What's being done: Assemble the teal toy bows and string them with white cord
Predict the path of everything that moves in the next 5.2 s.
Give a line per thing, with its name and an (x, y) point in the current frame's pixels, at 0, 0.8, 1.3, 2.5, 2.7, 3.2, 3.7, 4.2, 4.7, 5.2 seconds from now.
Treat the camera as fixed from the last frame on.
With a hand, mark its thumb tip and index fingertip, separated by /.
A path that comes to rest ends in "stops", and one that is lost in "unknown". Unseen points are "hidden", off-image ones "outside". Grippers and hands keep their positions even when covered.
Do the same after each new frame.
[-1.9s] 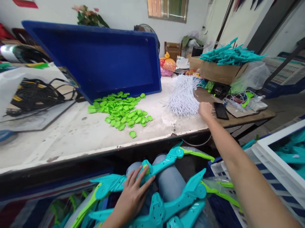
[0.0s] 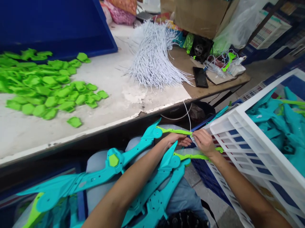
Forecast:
teal toy bow with green limbs: (114, 162) (113, 163) (118, 160) (110, 171) (111, 170) (113, 169) (113, 171) (114, 170) (116, 168) (102, 186)
white cord: (189, 118) (188, 117) (113, 166) (71, 210) (75, 207) (77, 210) (76, 220) (81, 215) (84, 211) outside
left hand: (188, 137)/(190, 140) (185, 140)/(183, 142) unknown
right hand: (194, 135)/(190, 136) (192, 138)/(191, 131) (192, 132)/(194, 119) (103, 177)/(90, 175) (102, 178)/(89, 176) (106, 177)/(94, 172) (107, 176)/(94, 173) (106, 178)/(93, 174) (110, 175)/(98, 172) (84, 201)/(78, 191)

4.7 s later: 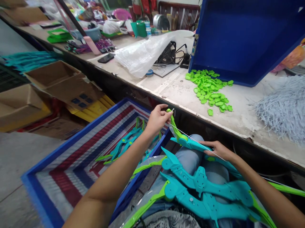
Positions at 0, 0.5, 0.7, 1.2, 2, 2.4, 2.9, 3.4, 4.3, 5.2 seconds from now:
teal toy bow with green limbs: (211, 153) (206, 156) (202, 159) (203, 161) (207, 163) (207, 163) (200, 166) (190, 168) (191, 164) (232, 154)
white cord: (226, 161) (195, 171) (177, 166) (173, 146) (168, 151) (169, 155) (172, 163) (172, 159) (169, 163) (226, 217)
left hand: (175, 111)/(171, 110) (167, 144)/(165, 140) (170, 146)/(167, 142) (167, 152)/(168, 152) (167, 151)/(169, 149) (171, 154)/(171, 156) (173, 161)/(175, 163) (170, 161)/(172, 163) (171, 164)/(172, 166) (202, 148)/(202, 147)
right hand: (204, 152)/(196, 142) (196, 151)/(192, 143) (175, 145)/(172, 141) (178, 138)/(177, 142) (171, 154)/(167, 155) (171, 151)/(165, 151) (175, 159)/(171, 157) (173, 156)/(173, 154) (173, 163)/(171, 164) (240, 166)/(243, 160)

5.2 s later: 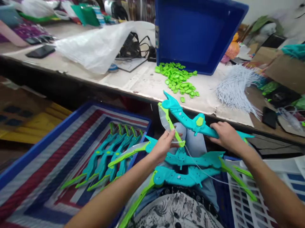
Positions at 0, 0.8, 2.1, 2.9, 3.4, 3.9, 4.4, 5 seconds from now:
teal toy bow with green limbs: (199, 124) outside (119, 64) (132, 66) stops
teal toy bow with green limbs: (181, 158) (181, 158) (181, 158) (180, 149) (186, 135) (184, 134) (191, 132) (192, 131)
teal toy bow with green limbs: (194, 177) (194, 177) (194, 177) (194, 177) (184, 160) (185, 157) stops
white cord: (203, 171) (144, 98) hidden (127, 60) stops
green plastic cap: (183, 99) (183, 99) (183, 99) (183, 99) (183, 99) (193, 104) (199, 107) (192, 131)
right hand: (208, 135)/(210, 130) (194, 72)/(214, 76) (174, 109)/(174, 106) (188, 156)/(183, 144) (190, 116)/(188, 114) (195, 101)/(192, 103) (197, 106)/(199, 106) (191, 133)/(190, 131)

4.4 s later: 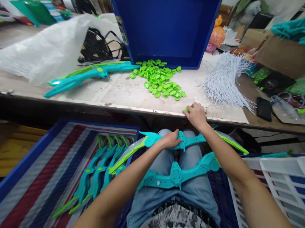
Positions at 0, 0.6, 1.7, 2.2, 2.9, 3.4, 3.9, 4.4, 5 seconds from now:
green plastic cap: (187, 110) (182, 139) hidden hidden hidden hidden hidden hidden hidden
green plastic cap: hidden hidden (183, 94) (192, 106) (182, 142) stops
green plastic cap: hidden hidden hidden hidden hidden hidden (177, 93) (191, 110) (189, 136)
left hand: (181, 140)/(179, 131) (185, 134)/(183, 136) (178, 145)/(181, 137) (183, 140)/(178, 138) (182, 138)/(183, 137) (183, 141)/(180, 138) (176, 159)/(180, 153) (179, 176)/(178, 160) (183, 171)/(182, 168)
right hand: (185, 110)/(187, 108) (181, 142)/(180, 140) (186, 95)/(183, 91) (194, 109)/(193, 106) (182, 146)/(179, 141) (181, 145)/(183, 134) (175, 94)/(176, 93) (193, 110)/(192, 110) (189, 143)/(188, 139)

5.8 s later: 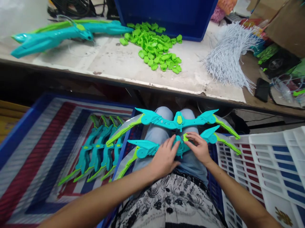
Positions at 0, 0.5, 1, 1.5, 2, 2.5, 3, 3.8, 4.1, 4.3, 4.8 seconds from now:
teal toy bow with green limbs: (178, 146) (175, 141) (177, 145) (177, 142) (176, 143) (177, 142) (179, 148) (173, 146) stops
green plastic cap: (185, 137) (184, 149) (177, 146) (176, 146) (177, 148) (176, 150) hidden hidden hidden hidden hidden
green plastic cap: hidden hidden hidden hidden hidden hidden hidden (177, 61) (187, 84) (187, 83) (178, 144)
left hand: (177, 156)/(180, 139) (178, 145)/(174, 140) (179, 140)/(173, 142) (179, 146)/(174, 141) (178, 147)/(175, 141) (180, 147)/(174, 141) (177, 152)/(178, 143) (174, 151)/(173, 133) (177, 146)/(176, 135) (177, 144)/(178, 137) (179, 141)/(178, 142)
right hand: (185, 142)/(184, 138) (186, 154)/(183, 149) (177, 150)/(175, 148) (174, 148)/(177, 133) (174, 151)/(175, 140) (175, 151)/(176, 137) (181, 143)/(175, 134) (176, 64)/(174, 60) (186, 81)/(186, 78) (186, 87)/(184, 84) (181, 147)/(176, 144)

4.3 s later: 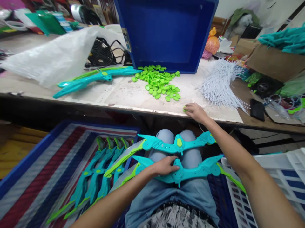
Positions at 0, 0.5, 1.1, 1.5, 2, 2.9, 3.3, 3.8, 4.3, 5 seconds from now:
teal toy bow with green limbs: (179, 144) (179, 144) (179, 144) (179, 144) (177, 145) (170, 147) stops
teal toy bow with green limbs: (178, 172) (177, 173) (176, 172) (175, 173) (174, 183) (174, 183) (174, 183) (174, 183) (174, 183) (168, 184)
white cords: hidden hidden hidden hidden (232, 97) (233, 145) (228, 146) (232, 153) (235, 159) (232, 175)
green plastic cap: (179, 142) (179, 142) (179, 142) (179, 142) (178, 143) (169, 143) stops
green plastic cap: (185, 109) (180, 170) (176, 174) (175, 176) (173, 184) (173, 184) (173, 184) (173, 184) (173, 184) (167, 182)
left hand: (179, 169)/(180, 161) (181, 166)/(180, 167) (181, 172)/(177, 170) (179, 174)/(178, 171) (174, 150)/(179, 140) (180, 155)/(180, 143) (236, 167)/(228, 168) (239, 193)/(237, 193) (260, 215)/(246, 203) (242, 207)/(244, 209)
right hand: (185, 111)/(183, 109) (183, 173)/(178, 170) (176, 177)/(177, 167) (174, 178)/(174, 163) (227, 98)/(228, 100) (237, 166)/(235, 168) (233, 174)/(230, 174) (236, 186)/(233, 186) (253, 210)/(247, 207) (257, 210)/(252, 211)

